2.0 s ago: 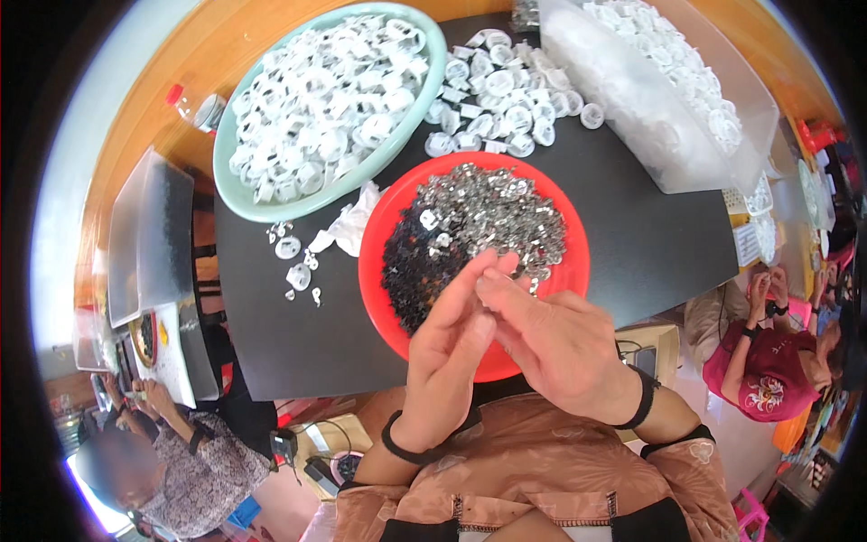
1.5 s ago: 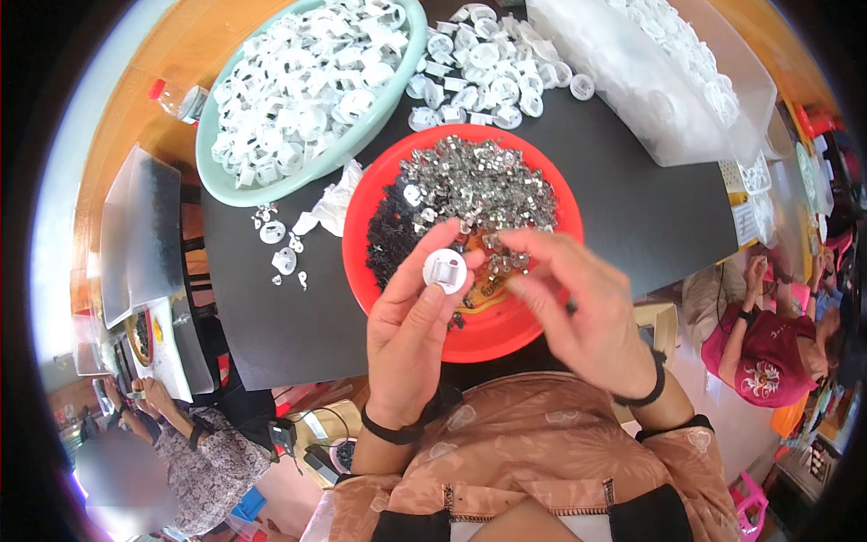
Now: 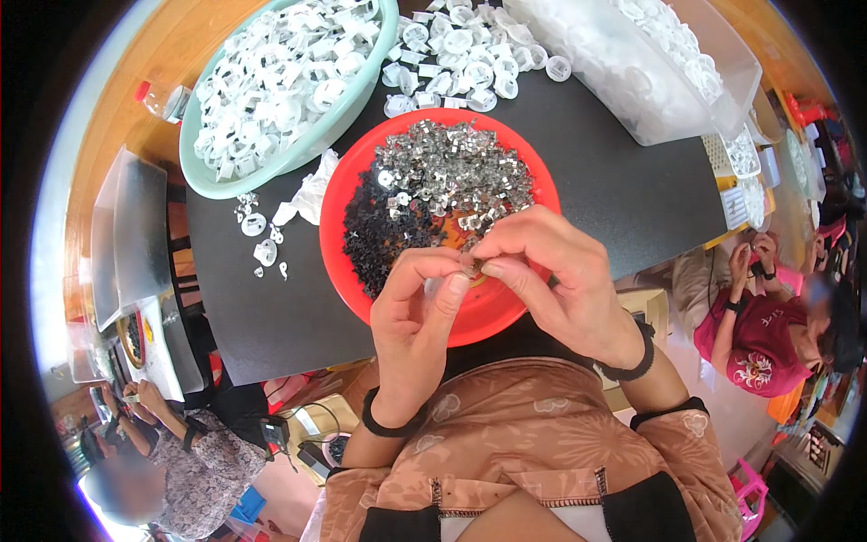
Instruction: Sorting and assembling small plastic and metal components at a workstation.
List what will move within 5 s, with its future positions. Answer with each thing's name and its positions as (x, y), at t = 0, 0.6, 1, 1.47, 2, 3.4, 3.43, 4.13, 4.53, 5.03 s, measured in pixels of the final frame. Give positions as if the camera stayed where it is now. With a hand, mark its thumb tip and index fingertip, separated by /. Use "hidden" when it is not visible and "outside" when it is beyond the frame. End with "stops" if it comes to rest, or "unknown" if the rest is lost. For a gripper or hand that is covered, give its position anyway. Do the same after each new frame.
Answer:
white round plastic cap: (435, 286) (465, 265) (466, 272) (456, 267) (451, 267) (374, 280) (374, 282) (373, 273) (381, 300) (367, 299)
small metal clip: (473, 268) (486, 254) (474, 274) (460, 270) (457, 271) hidden hidden (373, 275) (383, 305) (367, 302)
left hand: (464, 283)/(466, 272) (470, 283)/(455, 223) (481, 300)/(452, 228) (467, 300)/(444, 242) (438, 273)/(442, 236) (360, 281)/(365, 252) (360, 284)/(365, 254) (377, 296)/(357, 239) (365, 305)/(371, 265) (363, 305)/(358, 268)
right hand: (494, 266)/(488, 251) (502, 256)/(511, 250) (492, 280)/(498, 272) (487, 288)/(482, 274) (477, 269)/(477, 258) (475, 290)/(463, 282) (476, 286)/(464, 278) (504, 269)/(494, 260) (488, 283)/(480, 272) (473, 275)/(464, 262)

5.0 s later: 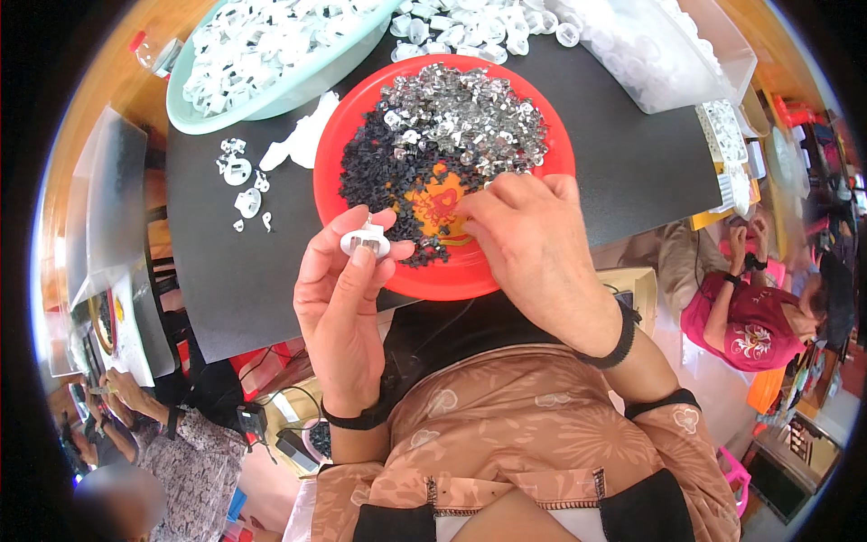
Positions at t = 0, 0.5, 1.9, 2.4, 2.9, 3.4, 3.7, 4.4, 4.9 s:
white round plastic cap: (366, 243) (380, 256) (461, 228) (465, 234) (473, 233) outside hidden hidden hidden
small black plastic insert: hidden (440, 223) (469, 228) (465, 236) hidden hidden hidden hidden hidden
left hand: (361, 249)/(357, 208) (401, 252)/(399, 234) (443, 239)/(451, 199) (443, 245)/(449, 206) (469, 254)/(464, 214) (454, 246)/(441, 193) (447, 249)/(438, 198) (443, 250)/(437, 204) (444, 254)/(436, 212)
right hand: (481, 224)/(473, 208) (452, 226)/(459, 224) (493, 249)/(507, 233) (492, 253)/(510, 243) (496, 256)/(511, 240) outside outside (554, 60)/(541, 25) (484, 65)/(462, 42)

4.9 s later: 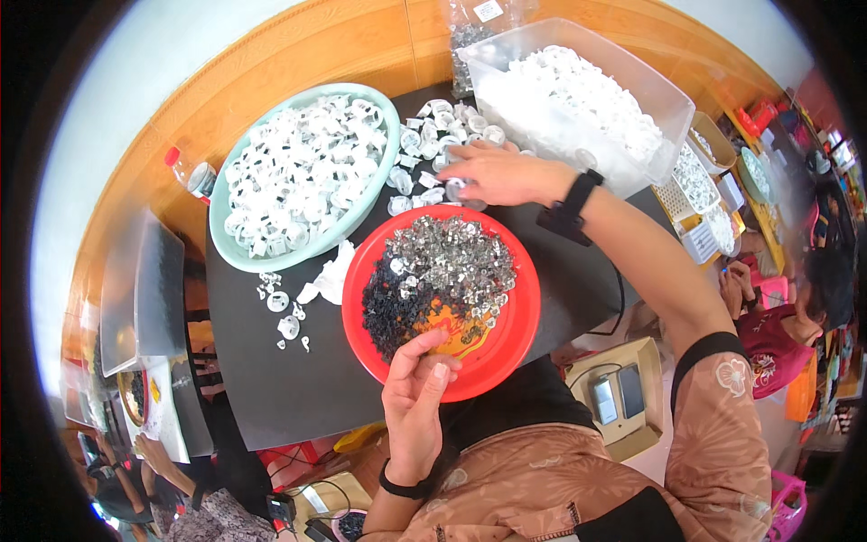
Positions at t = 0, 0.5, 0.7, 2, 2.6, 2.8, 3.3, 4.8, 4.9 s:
white round plastic cap: hidden (578, 263) (580, 261) (592, 248) (593, 248) (595, 247) (588, 250) (483, 326) (482, 325)
bunch of white plastic caps: (467, 176) (524, 199) stops
left hand: (443, 365)/(436, 333) (438, 366)/(432, 334) (473, 360)/(459, 324) (373, 359)/(386, 354) (362, 341)/(382, 348) (364, 339)/(384, 345) (360, 339)/(381, 342) (468, 341)/(466, 305) (467, 341)/(467, 307)
right hand: (462, 199)/(443, 179) (566, 237)/(562, 204) (582, 254)/(575, 211) (581, 249)/(591, 240) (588, 251)/(594, 238) (592, 252)/(596, 237) (593, 248)/(592, 229) (501, 326)/(486, 306) (501, 325)/(484, 307)

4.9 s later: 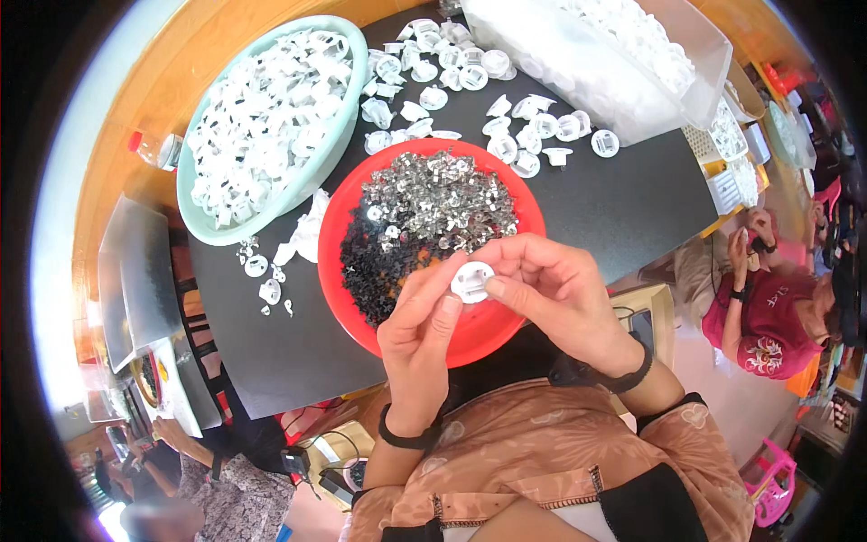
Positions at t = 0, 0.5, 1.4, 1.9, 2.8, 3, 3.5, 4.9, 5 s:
white round plastic cap: (473, 282) (473, 265) (361, 313) (380, 335) (407, 332) (413, 334) (418, 336) (435, 299) (433, 299)
small metal clip: hidden hidden hidden hidden hidden hidden (455, 304) (438, 299) (437, 299)
left hand: (457, 299)/(457, 258) (465, 280)/(452, 237) (326, 301)/(366, 276) (343, 307)/(389, 321) (390, 299)/(408, 288) (398, 303)/(415, 291) (451, 308)/(455, 295) (395, 289)/(421, 263) (394, 291)/(420, 271)
right hand: (495, 284)/(475, 261) (495, 247)/(484, 229) (506, 262)/(493, 252) (501, 274)/(487, 266) (485, 283)/(481, 268) (487, 279)/(486, 266) (468, 296)/(453, 294) (457, 305)/(454, 293) (456, 306)/(450, 295)

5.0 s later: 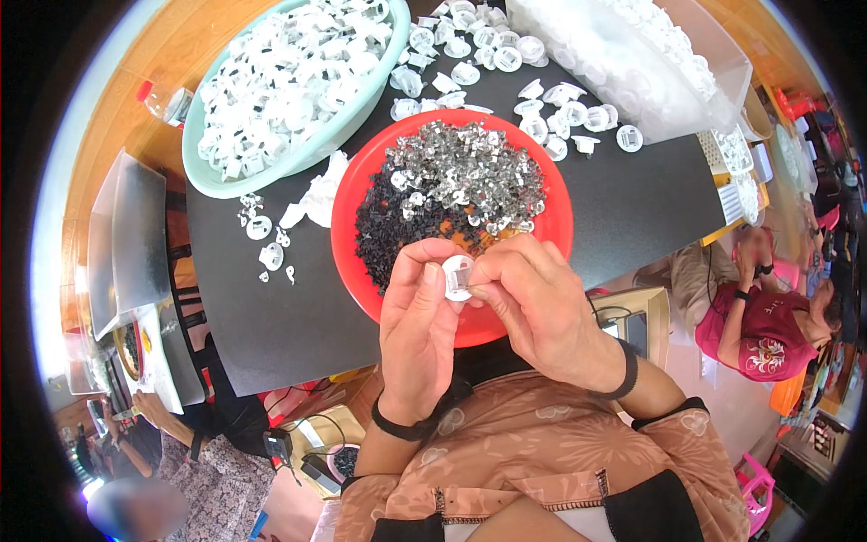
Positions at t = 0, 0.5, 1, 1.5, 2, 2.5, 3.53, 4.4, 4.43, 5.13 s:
white round plastic cap: (459, 278) (464, 274) (458, 263) (397, 252) (369, 265) (360, 262) (416, 275) (424, 276) (424, 276) (431, 271)
small metal clip: (463, 278) (463, 275) (465, 266) (397, 257) (369, 269) (360, 265) hidden hidden hidden hidden
left hand: (418, 266)/(446, 248) (431, 264)/(456, 251) (444, 270)/(451, 239) (378, 265)/(378, 218) (355, 276)/(360, 244) (342, 272)/(349, 231) (421, 279)/(425, 255) (440, 274)/(448, 268) (440, 273)/(448, 267) (447, 268)/(455, 258)
right hand: (482, 287)/(479, 274) (482, 273)/(481, 251) (480, 261)/(477, 250) (486, 241)/(479, 220) (509, 251)/(473, 227) (510, 249)/(480, 228) (480, 271)/(480, 267) (486, 272)/(483, 261) stops

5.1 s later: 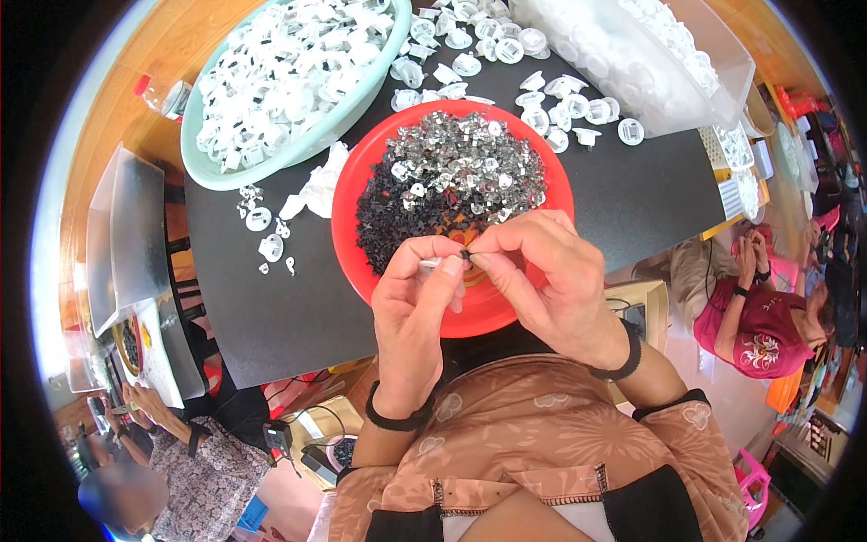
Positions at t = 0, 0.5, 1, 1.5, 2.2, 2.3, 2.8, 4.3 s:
white round plastic cap: (432, 263) (447, 264) (427, 261) (461, 256) (468, 244) (472, 249) (481, 256) hidden
small black plastic insert: (465, 253) (483, 250) (461, 251) (475, 245) (471, 248) hidden hidden hidden
left hand: (448, 260)/(456, 250) (466, 261)/(471, 249) (447, 256)/(457, 252) (443, 250)/(463, 229) (461, 261)/(465, 223) (471, 273)/(465, 233) (487, 279)/(482, 239) (469, 281)/(478, 253)
right hand: (489, 260)/(488, 248) (499, 248)/(486, 246) (497, 256)/(495, 245) (492, 257)/(500, 244) (489, 264)/(496, 252) (491, 270)/(495, 255) (499, 267)/(500, 253) (623, 203)/(623, 206)

